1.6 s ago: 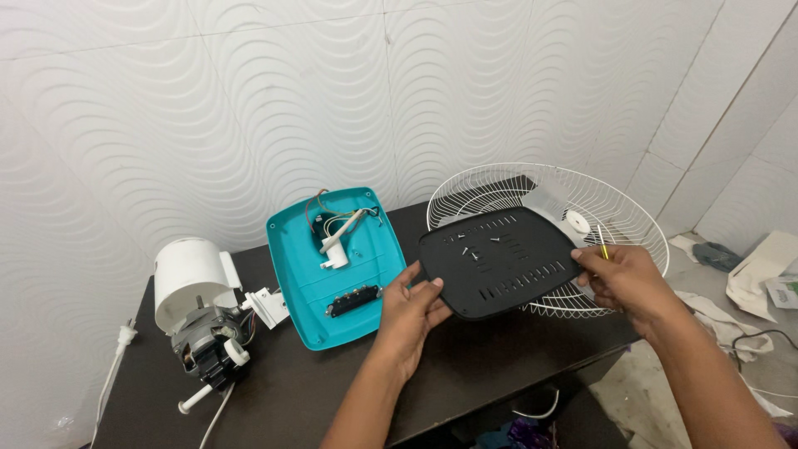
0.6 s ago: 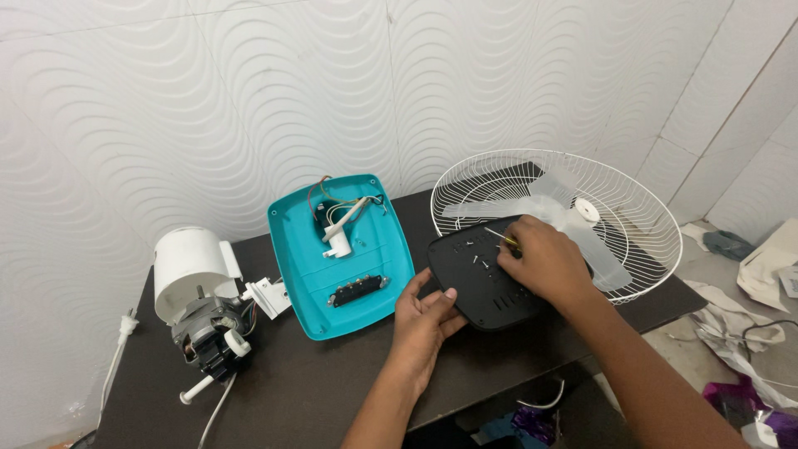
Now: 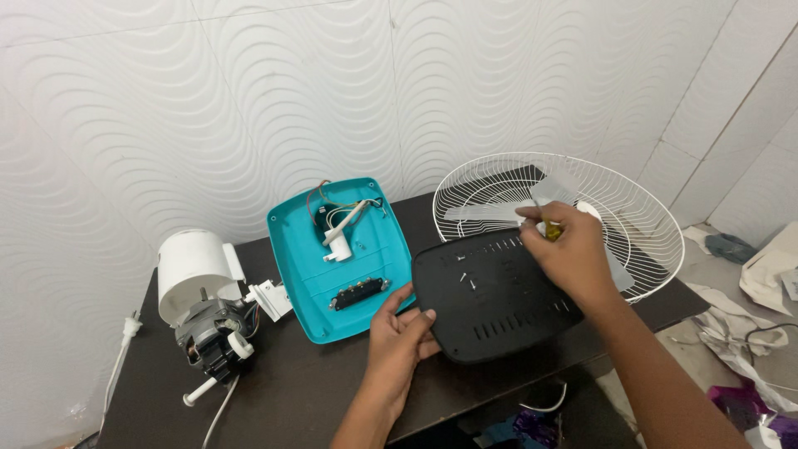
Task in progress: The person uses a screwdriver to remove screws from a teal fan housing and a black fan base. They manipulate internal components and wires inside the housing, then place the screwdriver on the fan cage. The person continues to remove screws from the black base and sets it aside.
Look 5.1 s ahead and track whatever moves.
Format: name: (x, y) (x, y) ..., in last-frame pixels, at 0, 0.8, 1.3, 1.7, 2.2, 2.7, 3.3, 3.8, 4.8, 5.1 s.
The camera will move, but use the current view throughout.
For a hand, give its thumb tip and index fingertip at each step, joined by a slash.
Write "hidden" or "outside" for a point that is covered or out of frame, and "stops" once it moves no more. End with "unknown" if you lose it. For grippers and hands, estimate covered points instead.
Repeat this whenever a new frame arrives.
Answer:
black plastic fan base plate: (496, 296) (473, 363) (470, 365) (472, 364) (472, 364) (472, 365) (471, 365) (470, 365) (472, 291) (466, 304)
yellow-handled screwdriver: (547, 224) (548, 240) (547, 243) (537, 243) (536, 239) (528, 239) (528, 241) (527, 234) (452, 273) (525, 240)
left hand: (430, 310)/(414, 286) (381, 367)/(377, 334) (379, 369)/(376, 334) (380, 370)/(376, 335) (380, 371)/(377, 334) (381, 371)/(379, 336) (381, 371)/(378, 335) (380, 372)/(375, 335) (397, 300)/(391, 269) (387, 312)/(381, 280)
right hand: (524, 228)/(520, 214) (523, 260)/(524, 257) (533, 254)/(539, 244) (522, 253)/(531, 245) (517, 246)/(525, 241) (517, 248)/(524, 238) (526, 254)/(523, 243) (495, 250)/(497, 243) (454, 277)/(451, 267) (493, 241)/(486, 239)

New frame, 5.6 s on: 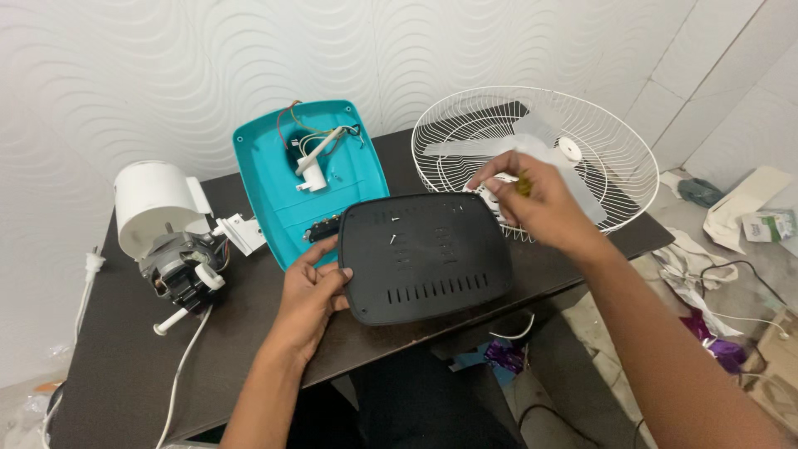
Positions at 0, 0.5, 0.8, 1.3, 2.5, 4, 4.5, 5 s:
black plastic fan base plate: (425, 257) (404, 273) (402, 278) (409, 280) stops
yellow-handled screwdriver: (522, 182) (397, 273) (401, 273) (536, 164) (501, 179) (403, 259) (387, 257) (543, 173)
small silver screw: (393, 238) (393, 238) (393, 238) (393, 238) (393, 238) (364, 249) hidden hidden
left hand: (346, 270)/(341, 239) (330, 288)/(326, 256) stops
right hand: (484, 181)/(478, 183) (403, 267)/(400, 263) (401, 271)/(402, 265) (494, 175)/(496, 173) (478, 196)/(483, 191) (398, 268)/(387, 256) (395, 255)/(394, 250) (512, 184)/(516, 179)

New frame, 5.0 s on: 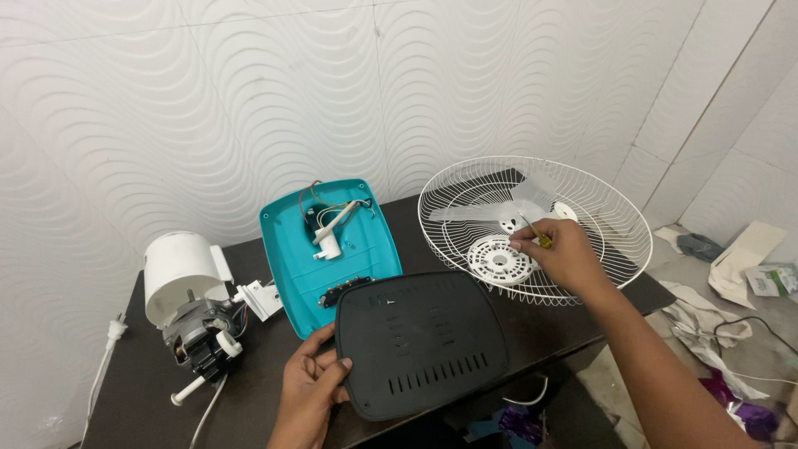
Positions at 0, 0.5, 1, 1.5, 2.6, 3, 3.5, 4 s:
yellow-handled screwdriver: (540, 236) (528, 238) (529, 242) (531, 240) (392, 302) (402, 307) (502, 250) (541, 241)
right hand: (512, 246)/(516, 241) (516, 252)/(516, 247) (514, 256)/(518, 250) (515, 258)/(518, 250) (394, 309)/(395, 303) (395, 314)/(403, 303) (475, 250)/(472, 244) (523, 255)/(522, 247)

